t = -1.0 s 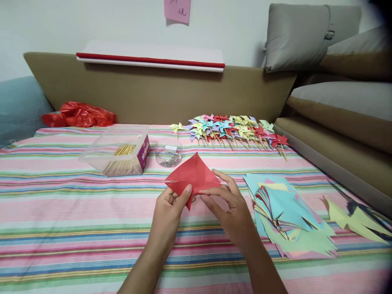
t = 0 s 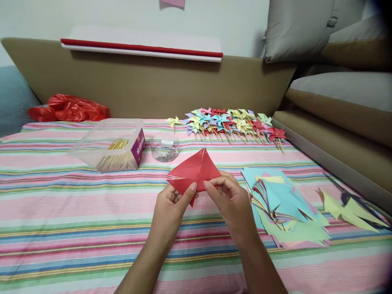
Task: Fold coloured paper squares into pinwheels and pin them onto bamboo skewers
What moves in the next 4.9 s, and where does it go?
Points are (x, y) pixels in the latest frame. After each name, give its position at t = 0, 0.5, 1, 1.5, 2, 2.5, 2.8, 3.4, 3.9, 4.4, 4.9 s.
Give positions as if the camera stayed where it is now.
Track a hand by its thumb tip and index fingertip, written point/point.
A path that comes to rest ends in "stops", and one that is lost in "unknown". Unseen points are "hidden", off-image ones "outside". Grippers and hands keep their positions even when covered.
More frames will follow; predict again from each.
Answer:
red paper pinwheel: (196, 176) (194, 176) (195, 177) (201, 185) (207, 180) (207, 178) (201, 180) (184, 176) (190, 177) (195, 178) (196, 179)
left hand: (198, 183)/(197, 184) (197, 184)/(194, 182) (198, 184)/(194, 179) (202, 191)/(198, 181) (204, 192)/(198, 178) (204, 187)/(196, 184) (200, 184)/(193, 195) (184, 176)/(181, 180) (192, 181)/(185, 191) (198, 183)/(189, 195) (200, 185)/(192, 195)
right hand: (206, 183)/(207, 187) (204, 184)/(204, 188) (203, 184)/(204, 189) (211, 185)/(207, 181) (212, 179)/(209, 181) (210, 177)/(206, 173) (204, 180)/(201, 178) (201, 194)/(201, 180) (200, 187)/(197, 190) (201, 185)/(202, 188) (200, 184)/(203, 189)

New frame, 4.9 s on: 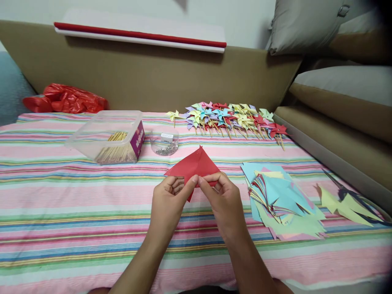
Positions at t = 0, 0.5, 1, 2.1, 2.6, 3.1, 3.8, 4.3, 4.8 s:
red paper pinwheel: (195, 171) (187, 169) (202, 180) (203, 173) (202, 174) (200, 174) (199, 175) (200, 174) (187, 169)
left hand: (199, 177)/(191, 187) (189, 171)/(184, 180) (201, 184)/(184, 196) (200, 177)/(201, 181) (201, 177)/(199, 181) (199, 176)/(199, 175) (199, 177)/(199, 175) (198, 176)/(198, 181) (184, 169)/(184, 172)
right hand: (199, 177)/(202, 182) (197, 179)/(199, 184) (207, 181)/(203, 179) (205, 174)/(202, 175) (204, 176)/(201, 176) (201, 177)/(199, 176) (200, 176)/(199, 177) (202, 176)/(199, 176) (210, 181)/(216, 165)

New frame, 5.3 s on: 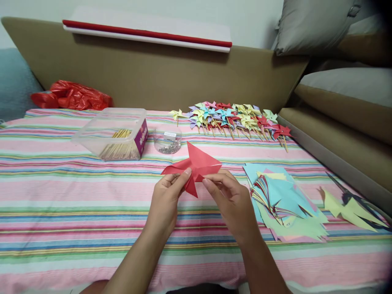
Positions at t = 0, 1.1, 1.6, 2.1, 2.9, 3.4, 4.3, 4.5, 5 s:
red paper pinwheel: (193, 170) (202, 172) (201, 172) (200, 172) (193, 172) (208, 182) (213, 171) (213, 172) (206, 173)
left hand: (192, 170)/(192, 173) (201, 176)/(199, 184) (201, 176)/(198, 182) (201, 176)/(198, 183) (193, 171)/(190, 180) (207, 183)/(189, 198) (205, 178)/(202, 170) (211, 181)/(207, 170) (204, 175)/(204, 181)
right hand: (205, 181)/(200, 182) (204, 176)/(207, 180) (202, 177)/(206, 182) (204, 175)/(206, 181) (202, 182)/(208, 177) (210, 184)/(206, 182) (217, 171)/(212, 173) (215, 172)/(210, 171) (207, 175)/(203, 174)

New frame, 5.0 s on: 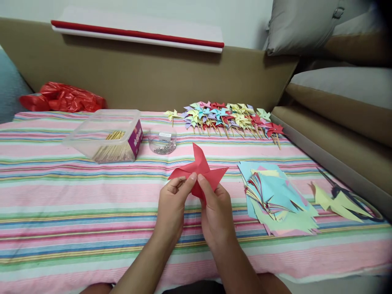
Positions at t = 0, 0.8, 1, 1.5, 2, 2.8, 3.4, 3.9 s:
red paper pinwheel: (199, 172) (181, 169) (181, 169) (191, 171) (193, 171) (194, 171) (196, 173) (187, 172)
left hand: (197, 175)/(197, 181) (179, 167)/(179, 173) (180, 167)/(179, 175) (191, 173)/(182, 187) (194, 174)/(186, 188) (193, 175)/(191, 186) (197, 176)/(192, 190) (189, 172)/(185, 183)
right hand: (200, 175)/(196, 173) (198, 183)/(199, 170) (194, 184)/(189, 183) (201, 176)/(199, 178) (200, 176)/(202, 180) (199, 175)/(202, 181) (200, 176)/(204, 182) (190, 185)/(193, 184)

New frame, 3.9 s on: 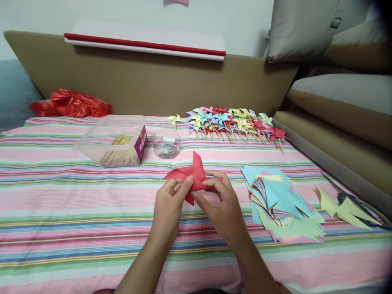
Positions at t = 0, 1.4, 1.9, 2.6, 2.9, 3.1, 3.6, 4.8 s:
red paper pinwheel: (193, 177) (162, 186) (155, 186) (157, 187) (156, 187) (146, 183) (157, 177) (173, 173)
left hand: (195, 177)/(191, 188) (156, 185)/(158, 199) (146, 183)/(158, 197) (150, 183)/(158, 196) (151, 183)/(155, 199) (136, 178)/(144, 201) (152, 174)/(154, 187) (176, 174)/(170, 188)
right hand: (196, 190)/(199, 189) (161, 155)/(165, 154) (162, 156)/(165, 155) (162, 156)/(165, 155) (159, 154)/(162, 153) (164, 145)/(162, 144) (217, 189)/(213, 189) (221, 187)/(216, 185)

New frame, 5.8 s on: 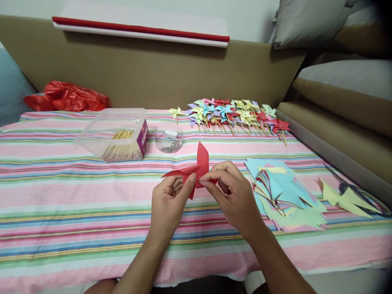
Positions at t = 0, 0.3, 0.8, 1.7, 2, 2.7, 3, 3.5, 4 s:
red paper pinwheel: (197, 171) (200, 172) (200, 173) (203, 176) (203, 176) (204, 176) (205, 178) (204, 188) (199, 177)
left hand: (198, 176)/(186, 195) (198, 177)/(190, 194) (198, 179)/(192, 196) (200, 181)/(203, 178) (202, 181)/(205, 181) (203, 183)/(206, 180) (201, 184)/(205, 178) (194, 188)/(203, 185) (189, 181)/(197, 177)
right hand: (206, 179)/(201, 183) (207, 180)/(202, 182) (207, 179)/(203, 182) (206, 181)/(216, 162) (205, 180)/(209, 169) (206, 178)/(204, 174) (207, 179)/(204, 177) (211, 184)/(206, 184) (201, 175)/(197, 178)

